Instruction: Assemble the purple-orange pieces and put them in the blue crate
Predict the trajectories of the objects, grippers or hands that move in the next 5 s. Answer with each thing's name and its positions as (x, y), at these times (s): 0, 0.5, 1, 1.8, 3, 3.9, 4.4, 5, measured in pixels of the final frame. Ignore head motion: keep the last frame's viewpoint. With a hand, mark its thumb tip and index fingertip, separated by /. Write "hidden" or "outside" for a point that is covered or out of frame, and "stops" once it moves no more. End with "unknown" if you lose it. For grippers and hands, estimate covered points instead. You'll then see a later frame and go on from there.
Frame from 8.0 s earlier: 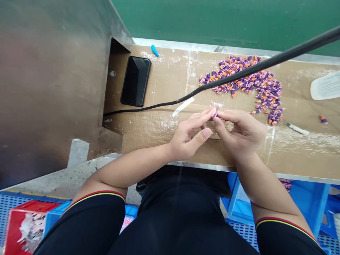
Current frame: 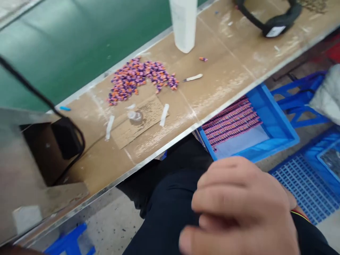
purple-orange toy piece: hidden hidden hidden (124, 105) (134, 115) (104, 121) (105, 120) (101, 123)
small pink part: hidden hidden (78, 209) (111, 123) (110, 122) (97, 123) (94, 123) (99, 123)

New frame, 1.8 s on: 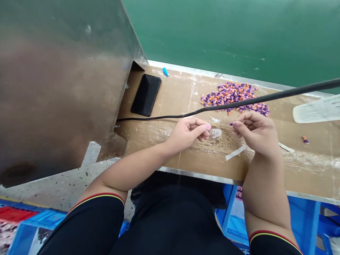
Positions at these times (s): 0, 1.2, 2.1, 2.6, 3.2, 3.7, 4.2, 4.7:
purple-orange toy piece: (232, 124) (223, 131) (215, 128) (215, 126) (212, 127) (212, 128) (215, 126) (216, 126)
small pink part: (209, 127) (207, 123) (208, 123) (209, 124) (210, 125) (211, 127) (214, 124) (215, 124)
left hand: (215, 129)/(211, 129) (212, 124)/(213, 121) (212, 121)/(209, 125) (213, 124)/(212, 124) (214, 126)/(213, 127) (212, 131)/(214, 129) (210, 136)/(218, 125) (210, 138)/(219, 126)
right hand: (229, 123)/(235, 126) (225, 133)/(221, 132) (213, 131)/(212, 129) (214, 129)/(213, 126) (212, 129)/(210, 129) (211, 130)/(212, 129) stops

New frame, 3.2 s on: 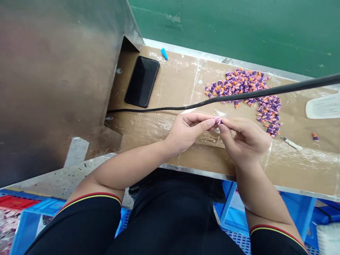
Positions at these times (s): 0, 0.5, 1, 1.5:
left hand: (224, 121)/(220, 121) (219, 127)/(222, 124) (216, 133)/(228, 120) (216, 134)/(230, 121)

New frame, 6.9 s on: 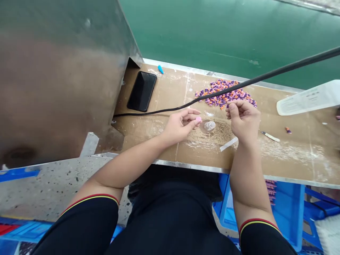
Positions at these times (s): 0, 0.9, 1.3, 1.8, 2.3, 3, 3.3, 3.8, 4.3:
purple-orange toy piece: (228, 106) (215, 125) (215, 125) (209, 122) stops
small pink part: (199, 120) (199, 118) (199, 117) (201, 117) (202, 118) (203, 120) (204, 120) (206, 118) (206, 118)
left hand: (203, 121)/(202, 117) (201, 117)/(202, 117) (202, 118)/(202, 116) (205, 115)/(201, 119) (204, 117)/(204, 118) (205, 123)/(206, 122) (206, 125)/(207, 123) (206, 128)/(211, 120) (205, 130)/(212, 121)
right hand: (228, 105)/(226, 106) (216, 125)/(213, 126) (217, 125)/(214, 126) (210, 124)/(208, 122) (205, 123)/(204, 122) (204, 124)/(203, 124) (205, 124)/(204, 125) (207, 122)/(205, 123) (208, 123)/(205, 122)

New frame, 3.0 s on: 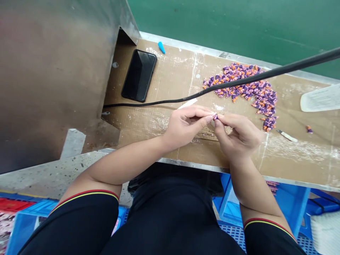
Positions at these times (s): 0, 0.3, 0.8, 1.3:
left hand: (216, 121)/(216, 119) (218, 123)/(218, 121) (216, 126)/(224, 117) (215, 128)/(225, 118)

